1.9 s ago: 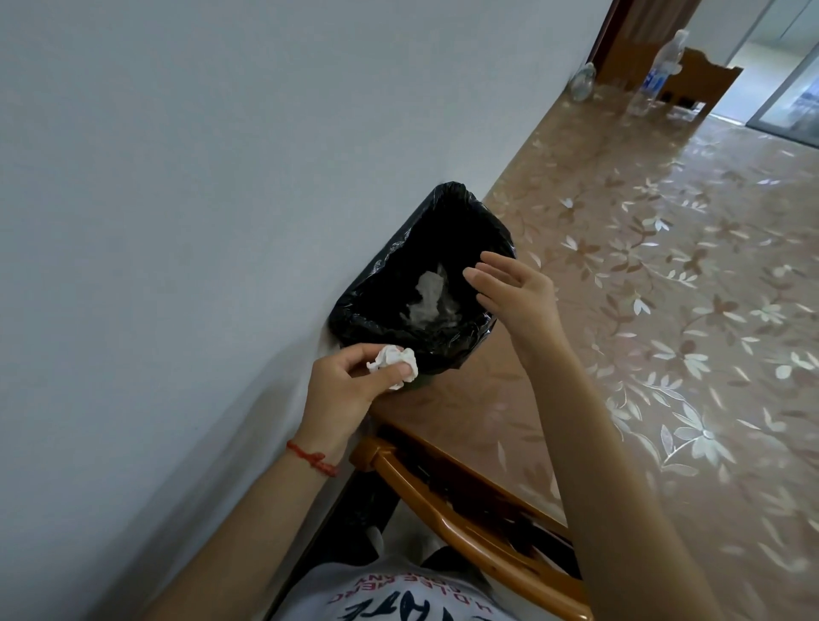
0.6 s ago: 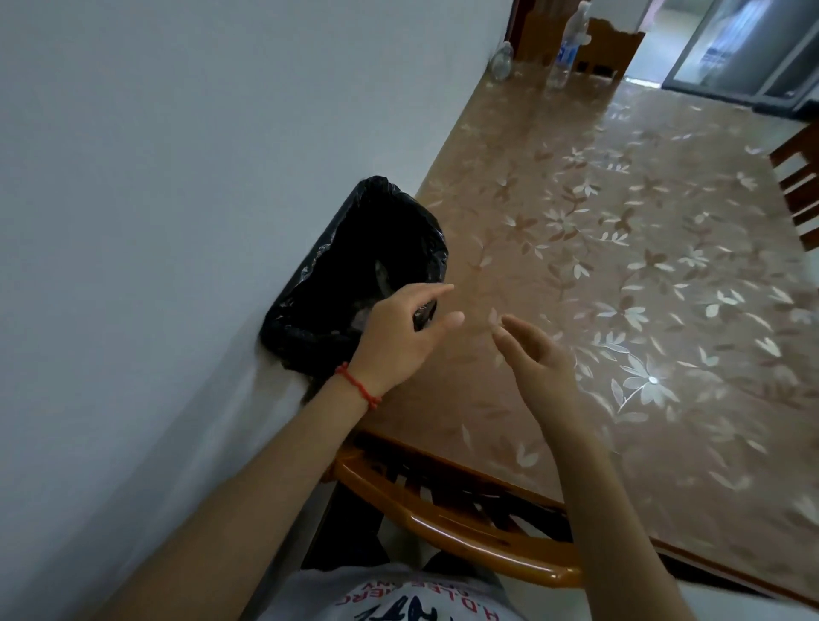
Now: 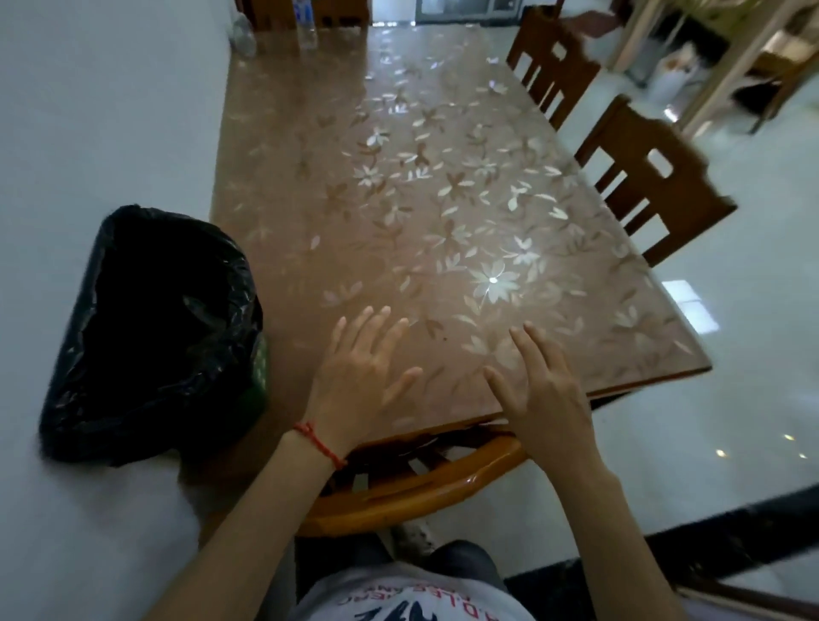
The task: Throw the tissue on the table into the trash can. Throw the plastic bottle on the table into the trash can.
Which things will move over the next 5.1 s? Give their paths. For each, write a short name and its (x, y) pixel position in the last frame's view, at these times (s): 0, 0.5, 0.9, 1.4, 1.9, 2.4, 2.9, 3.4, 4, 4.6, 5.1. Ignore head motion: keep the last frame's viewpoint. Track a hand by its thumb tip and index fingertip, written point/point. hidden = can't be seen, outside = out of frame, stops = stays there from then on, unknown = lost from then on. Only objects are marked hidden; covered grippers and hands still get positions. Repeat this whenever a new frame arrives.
left hand: (421, 361)/(397, 334) (575, 431)/(550, 386) (757, 529)/(734, 475) outside outside outside outside outside outside (807, 70)/(761, 93) (718, 29)/(684, 49)
right hand: (482, 368)/(511, 337) (660, 484)/(691, 465) outside outside outside outside outside outside outside outside (747, 33)/(741, 27)

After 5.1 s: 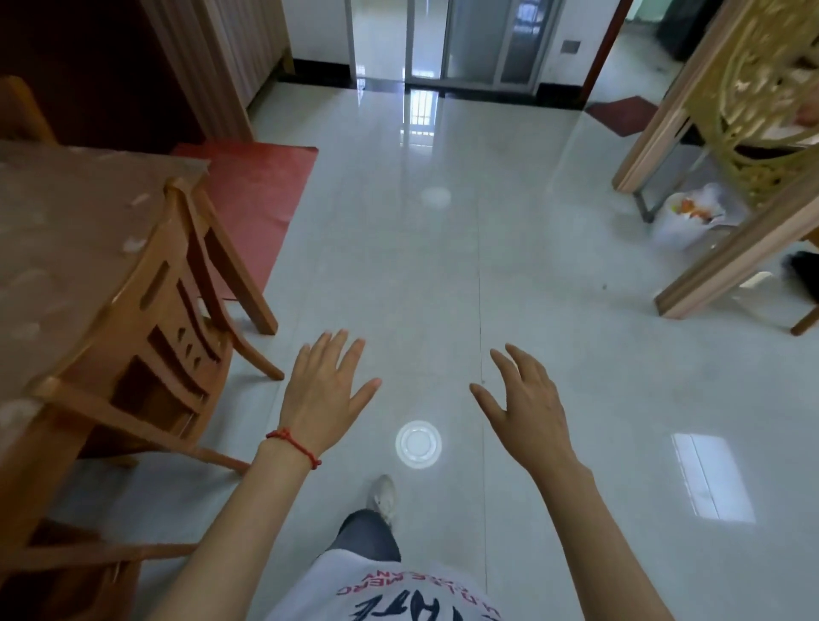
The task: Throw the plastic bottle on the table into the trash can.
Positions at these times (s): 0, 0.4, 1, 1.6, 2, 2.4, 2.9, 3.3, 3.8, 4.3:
left hand: (381, 367)/(352, 360) (387, 212)/(364, 228) (402, 92)/(380, 115) (345, 34)/(331, 60) (306, 14)/(294, 41) (271, 7)/(259, 38) (230, 17)/(219, 49) (150, 12)/(137, 40) outside/(46, 29) outside
right hand: (474, 382)/(494, 347) (458, 233)/(474, 216) (459, 95)/(468, 99) (395, 31)/(404, 38) (352, 7)/(358, 13) (307, 2)/outside (260, 9)/(250, 6) (181, 2)/outside outside outside

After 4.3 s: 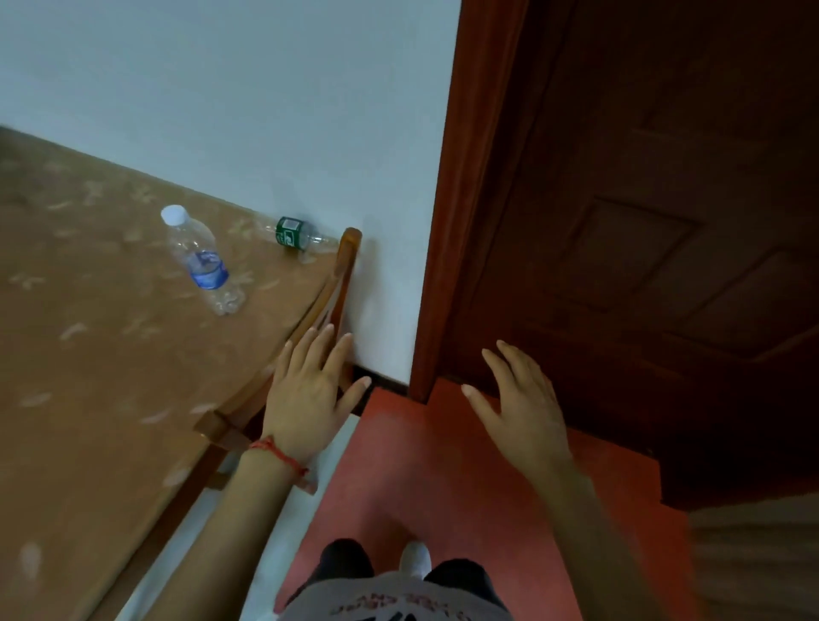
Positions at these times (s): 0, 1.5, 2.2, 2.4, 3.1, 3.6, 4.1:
clear plastic bottle with blue label: (205, 265) (205, 265) (209, 264) (207, 265) (196, 289) (189, 293) (146, 312)
clear plastic bottle with green label: (292, 233) (292, 233) (294, 231) (297, 235) (307, 252) (278, 241) (209, 253)
left hand: (369, 361)/(341, 353) (209, 250)/(146, 241) (212, 235)/(167, 229) (205, 235)/(163, 230) (189, 257)/(151, 255) (180, 260)/(136, 262) (125, 268)/(77, 287)
right hand: (466, 384)/(486, 349) (276, 218)/(281, 202) (284, 204)/(288, 192) (274, 201)/(277, 191) (287, 235)/(288, 223) (254, 220)/(252, 206) (191, 218)/(182, 204)

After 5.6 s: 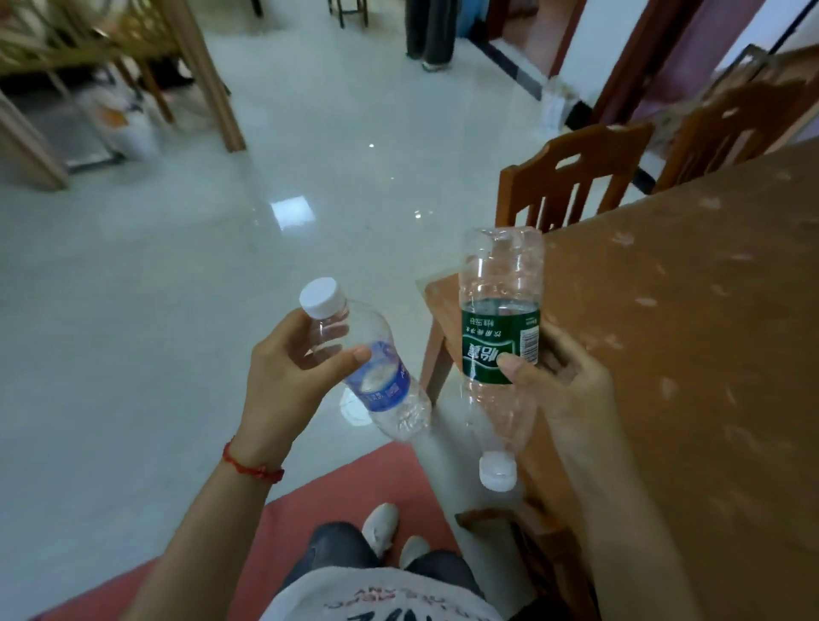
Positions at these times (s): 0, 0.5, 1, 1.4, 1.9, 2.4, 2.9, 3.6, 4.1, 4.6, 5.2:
clear plastic bottle with blue label: (370, 365) (186, 355) (90, 234) (142, 153) (162, 58) (184, 9) outside outside outside outside outside
clear plastic bottle with green label: (500, 344) (307, 296) (212, 203) (222, 112) (228, 37) (242, 1) (331, 8) (423, 12) outside outside outside
left hand: (367, 353)/(349, 301) (180, 341)/(148, 307) (92, 213)/(68, 199) (134, 138)/(117, 121) (156, 39)/(148, 35) outside outside outside outside outside outside
right hand: (484, 375)/(513, 320) (295, 320)/(310, 278) (213, 214)/(217, 187) (215, 110)/(231, 105) (222, 40)/(233, 29) (235, 1)/outside (323, 7)/(344, 4) (418, 9)/(436, 12) outside outside outside

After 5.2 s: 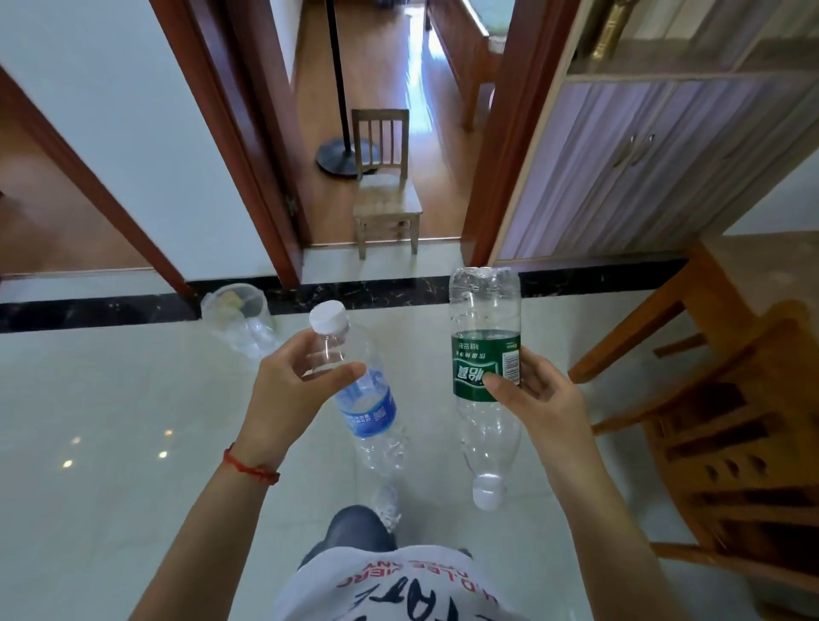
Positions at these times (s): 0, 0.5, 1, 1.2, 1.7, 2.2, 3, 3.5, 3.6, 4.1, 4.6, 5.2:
clear plastic bottle with blue label: (361, 393) (397, 230) (447, 133) (462, 112) (518, 82) (581, 79) (721, 94) outside outside outside outside outside
clear plastic bottle with green label: (486, 369) (487, 219) (513, 126) (520, 114) (566, 103) (616, 121) (784, 96) outside outside outside outside outside
left hand: (358, 360)/(344, 326) (396, 209)/(391, 189) (451, 119)/(444, 106) (469, 88)/(460, 94) (527, 78)/(534, 62) (594, 69)/(601, 72) (735, 85)/(748, 80) outside outside outside outside outside
right hand: (482, 379)/(504, 347) (479, 227)/(495, 205) (510, 131)/(520, 113) (517, 122)/(529, 102) (559, 105)/(577, 99) (609, 118)/(631, 122) (783, 87)/(798, 102) outside outside outside outside outside

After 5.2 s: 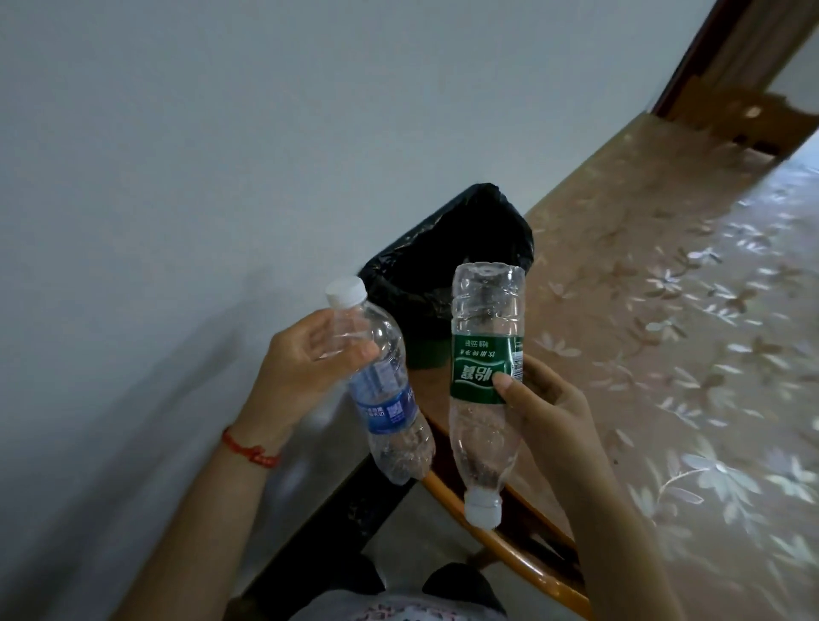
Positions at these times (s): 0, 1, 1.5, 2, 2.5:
clear plastic bottle with blue label: (381, 388) (400, 335) (410, 338) (433, 254) (452, 201)
clear plastic bottle with green label: (486, 374) (503, 159) (474, 213) hidden hidden
left hand: (374, 352)/(371, 319) (391, 300)/(385, 276) (403, 303)/(393, 278) (433, 206)/(410, 178) (454, 156)/(419, 140)
right hand: (496, 384)/(493, 352) (500, 159)/(507, 158) (480, 196)/(510, 189) (530, 252)/(553, 235) (542, 273)/(561, 254)

